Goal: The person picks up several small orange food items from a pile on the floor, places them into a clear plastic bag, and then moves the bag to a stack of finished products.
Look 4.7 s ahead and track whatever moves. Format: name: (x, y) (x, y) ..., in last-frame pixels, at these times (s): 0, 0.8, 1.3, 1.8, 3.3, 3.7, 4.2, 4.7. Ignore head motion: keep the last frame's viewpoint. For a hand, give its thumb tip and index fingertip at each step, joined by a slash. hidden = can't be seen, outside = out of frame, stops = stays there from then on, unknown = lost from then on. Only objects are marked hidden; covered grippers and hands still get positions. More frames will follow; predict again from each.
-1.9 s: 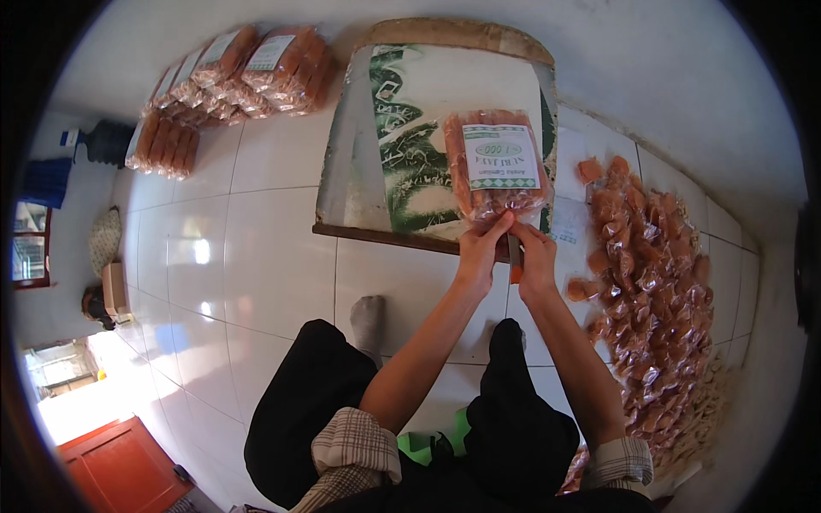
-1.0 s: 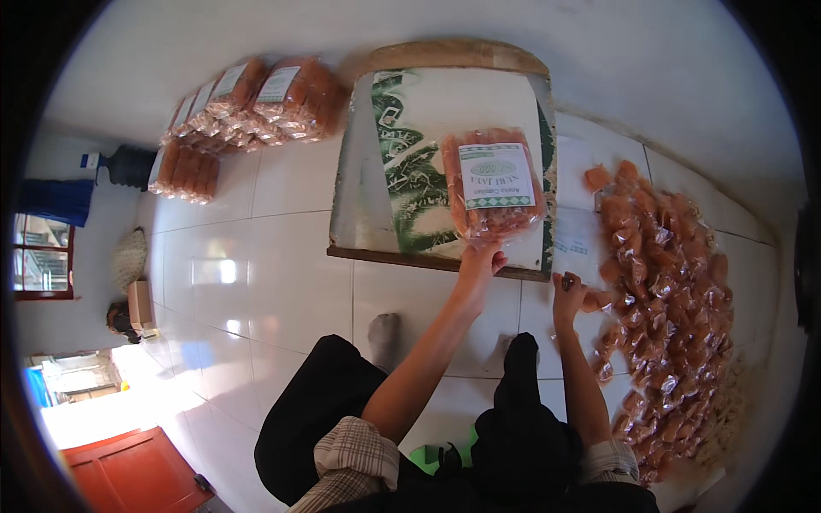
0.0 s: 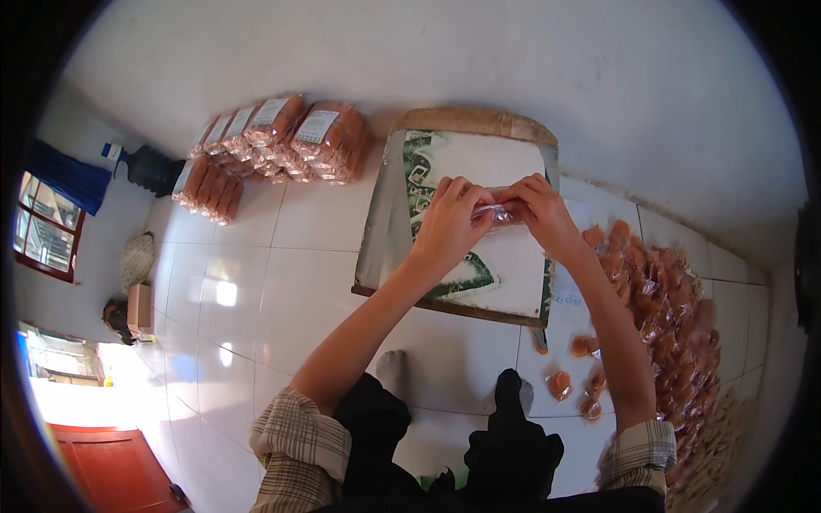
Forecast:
labelled full bag of orange snacks: (498, 212) (491, 266) (315, 200) (308, 172) (311, 113) stops
left hand: (490, 209)/(487, 199) (452, 256)/(463, 267) (293, 272)/(275, 225) (285, 194)/(283, 191) (382, 213)/(380, 206) (507, 279)/(500, 265) (536, 295)/(529, 279) (561, 324)/(568, 313)
right hand: (511, 207)/(507, 200) (541, 248)/(514, 259) (356, 217)/(392, 148) (328, 170)/(344, 161) (421, 206)/(418, 213) (528, 255)/(525, 256) (604, 303)/(604, 295) (590, 342)/(591, 336)

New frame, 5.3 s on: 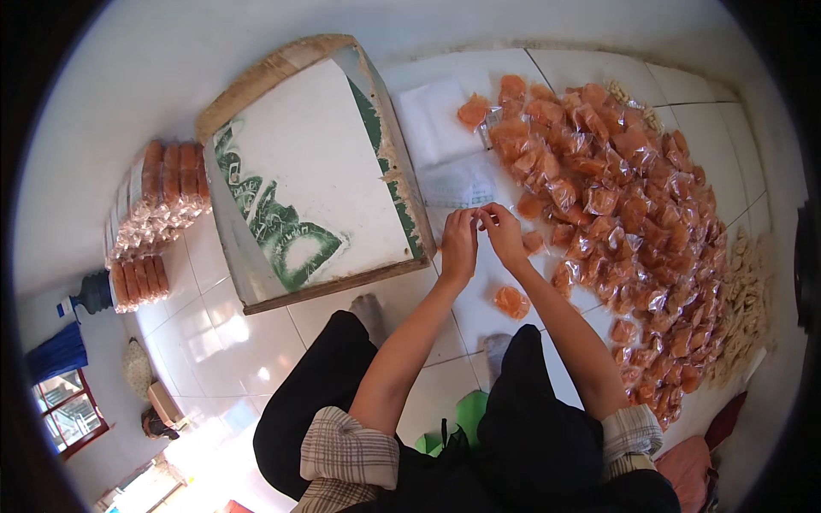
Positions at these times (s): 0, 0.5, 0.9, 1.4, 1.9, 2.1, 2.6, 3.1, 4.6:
clear plastic bag: (459, 186) (505, 209) (223, 410) (228, 461) (207, 445) (187, 406) (247, 443) (278, 440) (302, 296)
left hand: (475, 223)/(477, 208) (490, 123)/(489, 88) (90, 382)/(101, 399) (158, 403)/(128, 353) (115, 406)/(114, 380) (100, 379)/(91, 349) (215, 380)/(188, 357) (275, 383)/(245, 377) (249, 280)/(238, 258)
right hand: (478, 212)/(479, 210) (509, 104)/(503, 103) (644, 48)/(546, 13) (211, 372)/(78, 247) (299, 368)/(203, 289) (334, 301)/(332, 273) (276, 388)/(259, 373) (288, 388)/(302, 375) (368, 198)/(325, 197)

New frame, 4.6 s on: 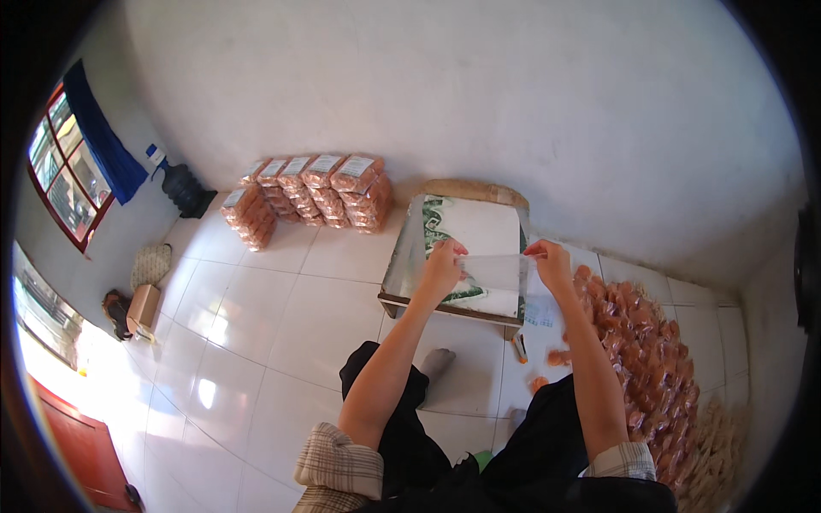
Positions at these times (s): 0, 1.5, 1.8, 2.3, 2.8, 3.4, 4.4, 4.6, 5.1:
clear plastic bag: (493, 280) (478, 269) hidden hidden hidden hidden hidden hidden hidden
handful of orange snack packets: hidden hidden hidden hidden hidden (578, 389) (561, 287) (524, 263) (473, 278)
left hand: (456, 263)/(463, 250) (531, 364)/(560, 332) (535, 415)/(556, 381) (555, 361)/(564, 329) (563, 364)/(578, 341) (577, 377)/(591, 362) (527, 288)/(566, 267) (495, 260)/(482, 223) (458, 250)/(459, 223)
right hand: (542, 258)/(529, 249) (586, 366)/(600, 343) (552, 423)/(576, 407) (564, 366)/(581, 352) (583, 363)/(598, 353) (583, 390)/(602, 375) (560, 291)/(570, 261) (520, 279)/(545, 243) (472, 309)/(484, 251)

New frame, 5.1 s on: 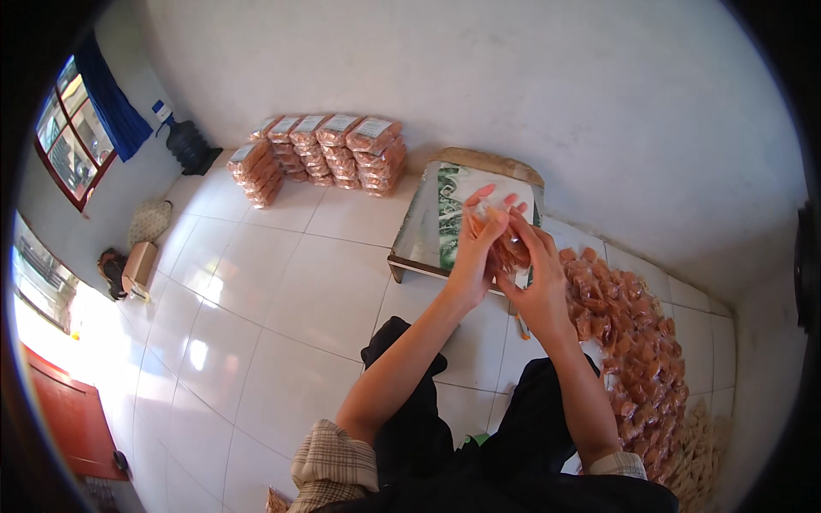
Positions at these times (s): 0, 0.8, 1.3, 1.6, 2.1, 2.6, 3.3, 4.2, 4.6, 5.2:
clear plastic bag: hidden hidden (497, 252) (499, 242) (496, 236) (478, 235) (483, 239) (491, 242) (490, 239) (483, 238)
handful of orange snack packets: (505, 239) (523, 222) (524, 260) (509, 267) (497, 244) (485, 225) (482, 213) (491, 215) (490, 211) (485, 211)
left hand: (496, 207)/(493, 184) (488, 196)/(490, 195) (484, 261)/(481, 254) (489, 246)/(486, 243) (492, 243)/(490, 237) (481, 258)/(475, 237) (466, 234)/(443, 230) (472, 215)/(473, 229) (478, 218)/(479, 224) (476, 224)/(476, 225)
right hand: (500, 271)/(520, 213) (518, 238)/(532, 212) (519, 268)/(527, 261) (507, 271)/(508, 271) (502, 247)/(496, 247) (486, 230)/(489, 230) (486, 218)/(495, 207) (488, 223)/(502, 214) stops

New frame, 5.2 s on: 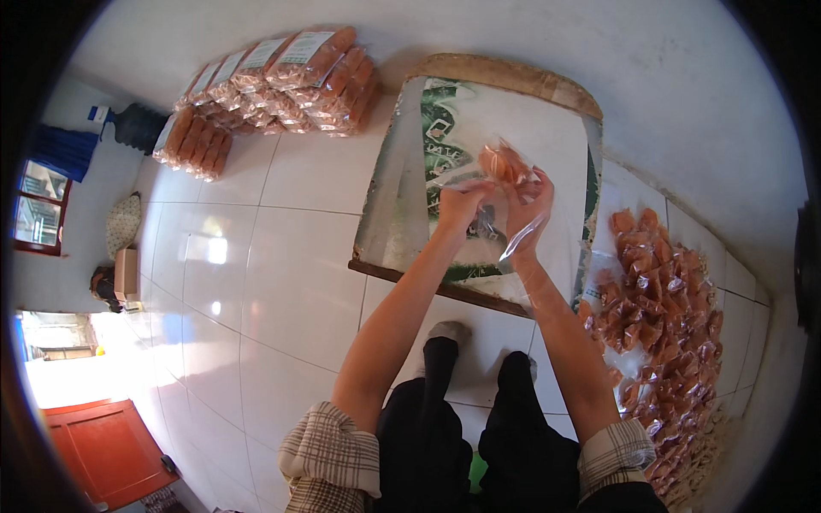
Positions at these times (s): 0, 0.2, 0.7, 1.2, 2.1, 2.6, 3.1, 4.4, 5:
clear plastic bag: (503, 205) (496, 209) (509, 194) (509, 194) (509, 194) (509, 194) (509, 203) (505, 223) (500, 218)
handful of orange snack packets: hidden hidden hidden (597, 336) (717, 410) (671, 324) (624, 310) (506, 216) (498, 185)
left hand: (491, 186)/(491, 186) (485, 175)/(481, 173) (595, 288)/(611, 259) (570, 317)/(587, 304) (706, 399)/(711, 311) (636, 299)/(618, 246) (562, 268)/(559, 254) (486, 216)/(473, 197) (484, 253)/(475, 203)
right hand: (508, 185)/(531, 167) (522, 205)/(534, 184) (624, 356)/(632, 346) (579, 353)/(595, 336) (678, 420)/(735, 382) (645, 328)/(681, 297) (616, 312)/(617, 297) (509, 226)/(506, 212) (500, 191)/(521, 173)

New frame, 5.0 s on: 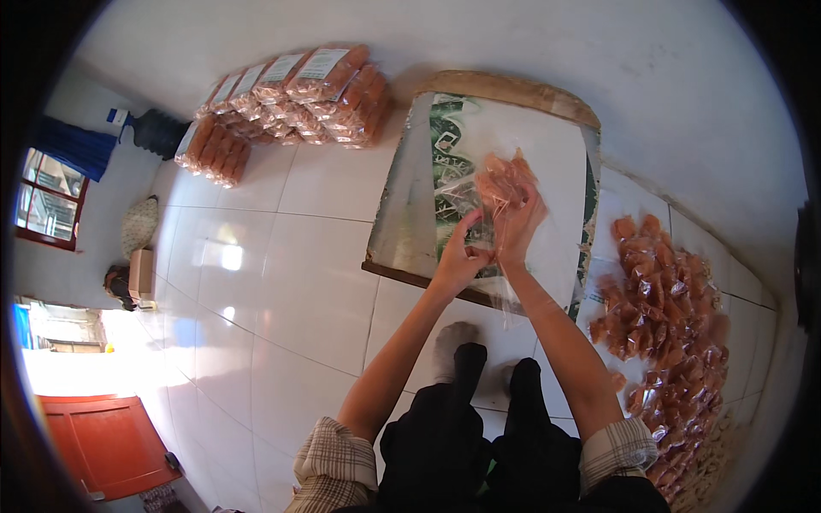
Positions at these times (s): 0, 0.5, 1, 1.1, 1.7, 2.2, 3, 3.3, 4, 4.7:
clear plastic bag: (503, 224) (504, 223) (511, 218) (511, 218) (511, 218) (511, 218) (511, 218) (511, 218) (524, 227) (511, 228)
handful of orange snack packets: (505, 173) (511, 173) (515, 175) (515, 175) (515, 175) (515, 175) (515, 175) (515, 175) (515, 175) (522, 179)
handful of orange snack packets: hidden hidden (617, 336) (616, 335) (611, 341) (673, 328) (582, 399) (602, 367) (565, 317) (508, 252)
left hand: (488, 256)/(480, 210) (479, 241)/(477, 205) (607, 331)/(625, 319) (600, 333)/(615, 321) (599, 338)/(618, 310) (643, 342)/(695, 303) (616, 385)/(610, 316) (635, 357)/(621, 266) (501, 243)/(469, 214) (475, 199)/(469, 182)
right hand: (503, 199)/(522, 182) (523, 249)/(533, 219) (628, 348)/(634, 339) (615, 351)/(628, 344) (604, 346)/(622, 339) (665, 337)/(677, 308) (559, 425)/(640, 391) (588, 396)/(646, 365) (576, 317)/(565, 312) (504, 260)/(516, 235)

